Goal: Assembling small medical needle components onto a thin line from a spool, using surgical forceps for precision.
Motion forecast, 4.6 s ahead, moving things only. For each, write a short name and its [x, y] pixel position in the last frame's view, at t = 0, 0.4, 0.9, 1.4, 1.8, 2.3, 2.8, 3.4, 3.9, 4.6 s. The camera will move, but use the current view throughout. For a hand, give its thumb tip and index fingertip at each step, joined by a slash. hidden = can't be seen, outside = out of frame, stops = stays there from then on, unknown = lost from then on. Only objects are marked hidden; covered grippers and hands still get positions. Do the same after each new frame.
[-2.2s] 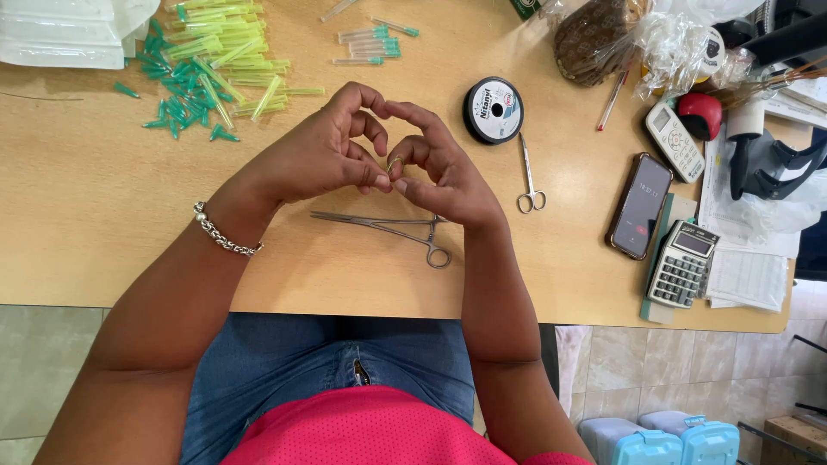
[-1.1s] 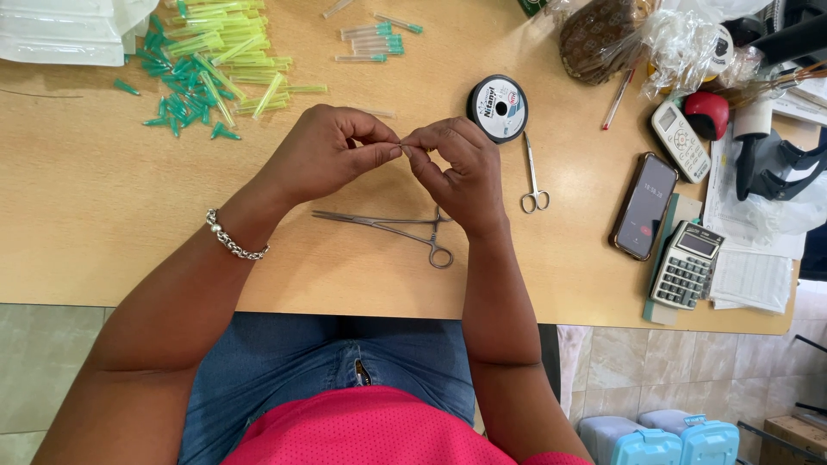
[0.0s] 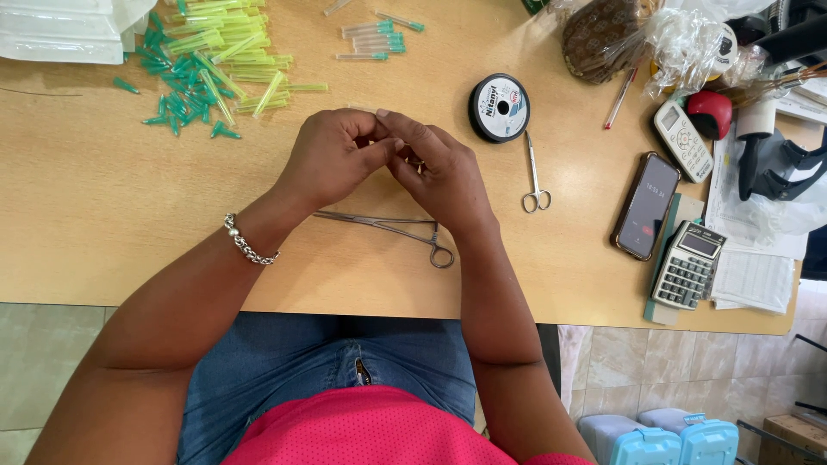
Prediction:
thin needle threaded with green line: [394, 137] [391, 132] [394, 140] [417, 124] [419, 128] [413, 131] [408, 132] [413, 127] [408, 131] [402, 139]
clear plastic needle cap: [363, 107] [363, 107] [363, 107] [383, 117] [407, 127] [410, 130] [407, 131] [407, 128] [405, 131] [400, 139]
left hand: [404, 141]/[396, 153] [397, 134]/[394, 139] [394, 140]/[392, 142] [379, 114]/[375, 116] [397, 121]/[401, 125] [400, 127]/[400, 127] [401, 126]/[399, 126] [393, 120]/[408, 122] [398, 135]/[402, 127] [395, 152]/[397, 150]
right hand: [390, 151]/[384, 117] [392, 140]/[390, 121] [401, 138]/[401, 141] [431, 125]/[431, 134] [428, 128]/[429, 131] [420, 129]/[422, 133] [419, 132]/[421, 129] [399, 153]/[425, 97] [409, 140]/[414, 120] [405, 147]/[408, 134]

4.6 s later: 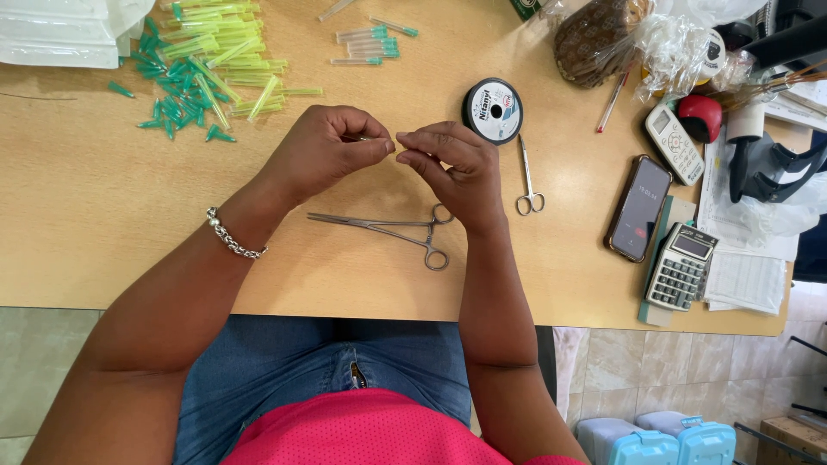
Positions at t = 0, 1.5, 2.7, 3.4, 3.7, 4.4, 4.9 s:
black spool of green line: [494, 111] [494, 111] [500, 113] [496, 157] [488, 213] [536, 174] [514, 193]
thin needle threaded with green line: [394, 142] [393, 122] hidden hidden hidden hidden hidden
clear plastic needle cap: [392, 141] [388, 124] hidden hidden hidden hidden hidden
left hand: [388, 154]/[390, 153] [377, 129]/[392, 122] [308, 46]/[301, 51] [473, 182]/[483, 147] [459, 211]/[468, 211] [480, 206]/[489, 167] [468, 190]/[488, 181]
right hand: [398, 150]/[401, 137] [399, 126]/[401, 122] [469, 135]/[536, 70] [448, 210]/[522, 116] [459, 230]/[477, 191] [555, 187]/[537, 161] [480, 211]/[540, 156]

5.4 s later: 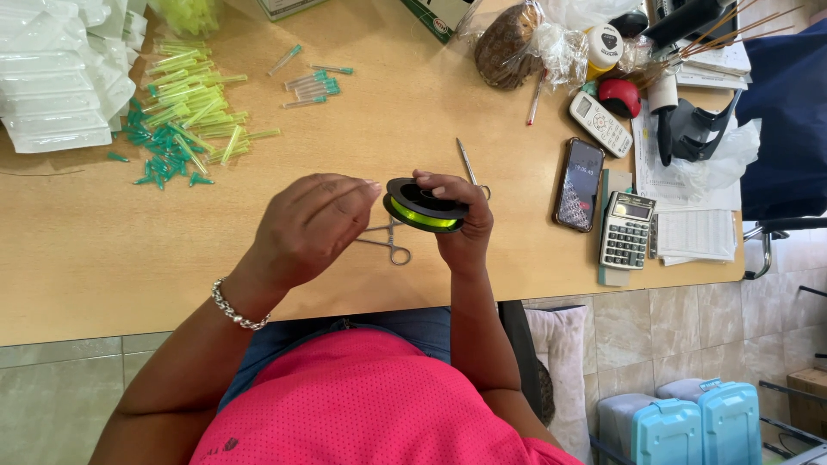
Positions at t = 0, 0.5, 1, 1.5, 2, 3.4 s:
black spool of green line: [425, 205] [448, 225] [430, 216] [394, 190] [394, 190] [375, 188]
left hand: [375, 197]/[380, 194] [355, 186]/[354, 189] [387, 225]/[380, 189] [363, 195]/[363, 187] [357, 200]/[359, 204] [347, 205]/[344, 200]
right hand: [416, 203]/[435, 198] [428, 231]/[461, 215] [416, 222]/[449, 208] [407, 191]/[399, 181] [401, 188]/[401, 186] [386, 208]/[376, 202]

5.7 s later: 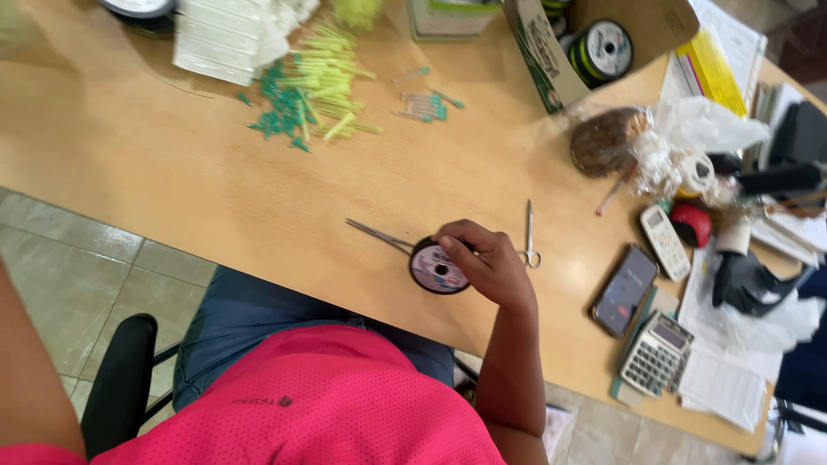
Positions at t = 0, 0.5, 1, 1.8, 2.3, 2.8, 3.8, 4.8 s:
black spool of green line: [441, 265] [473, 249] [464, 229] [498, 197] stops
small steel scissors: [529, 239] [529, 239] [529, 239] [529, 239] [529, 239] [543, 239] [498, 199] [535, 237]
right hand: [444, 240]/[438, 237] [476, 216]/[468, 220] [460, 200]/[459, 203] [491, 169]/[493, 168] [538, 263]/[550, 253] [537, 269]/[547, 261] [498, 207]/[483, 219] [526, 261]/[534, 253]

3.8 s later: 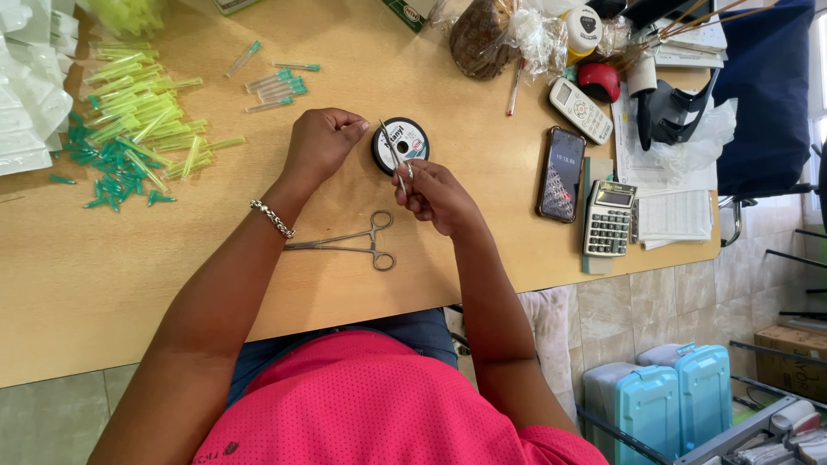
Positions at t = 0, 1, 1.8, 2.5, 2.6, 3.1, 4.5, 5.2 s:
small steel scissors: [395, 160] [457, 171] stops
needle with teal hub: [310, 67] [310, 67] [310, 67] [325, 64] [355, 103] [365, 173] [313, 158] [314, 165]
clear plastic needle cap: [292, 66] [292, 66] [292, 66] [321, 118] [326, 127] [355, 177] hidden [267, 131]
length of thin green line: hidden hidden [345, 201] [391, 188] [392, 183] hidden [357, 217] [351, 218]
left hand: [362, 126]/[366, 124] [302, 186]/[311, 187] [318, 184]/[314, 181] [324, 66]/[323, 73] [353, 100]/[352, 103] [355, 174]/[356, 173] [321, 168]/[318, 149] [324, 172]/[321, 151]
right hand: [403, 163]/[397, 180] [460, 197]/[464, 185] [361, 202]/[368, 199] [398, 158]/[397, 151] [400, 153]/[401, 146] [383, 165]/[380, 161] [383, 208]/[378, 212] [379, 214]/[370, 224]

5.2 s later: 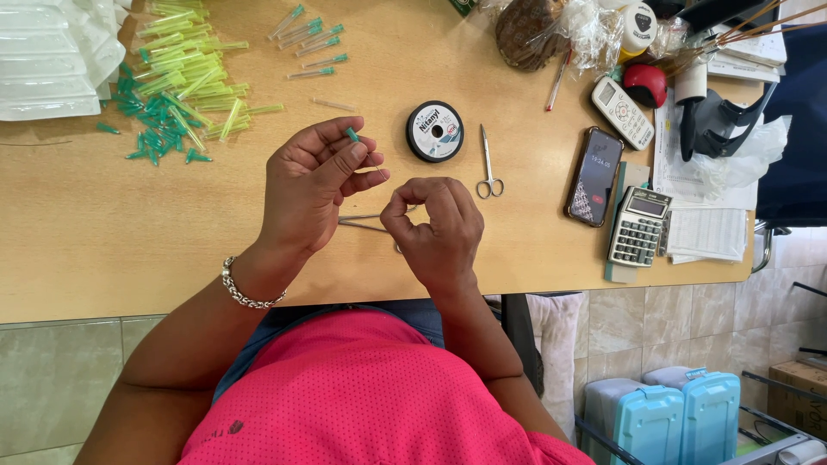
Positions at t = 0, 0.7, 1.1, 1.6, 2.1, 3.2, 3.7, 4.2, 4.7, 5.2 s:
needle with teal hub: [354, 137] [356, 141] [342, 129] [379, 166] [379, 161] [372, 171] [380, 180] stops
length of thin green line: [385, 194] [384, 178] [382, 194] [388, 195] [392, 201] [373, 213] [402, 137] [376, 159] stops
left hand: [363, 145]/[361, 124] [364, 148]/[360, 122] [354, 139]/[331, 101] [382, 176]/[350, 115] [380, 171]/[350, 114] [372, 183]/[377, 161] [381, 189]/[384, 170] stops
right hand: [412, 192]/[404, 201] [387, 184]/[412, 181] [392, 197]/[418, 187] [388, 198]/[407, 164] [392, 214]/[395, 212] [612, 109]/[645, 97] [423, 115]/[427, 114] [378, 152]/[380, 146] [378, 152]/[381, 150] [382, 137]/[383, 138]

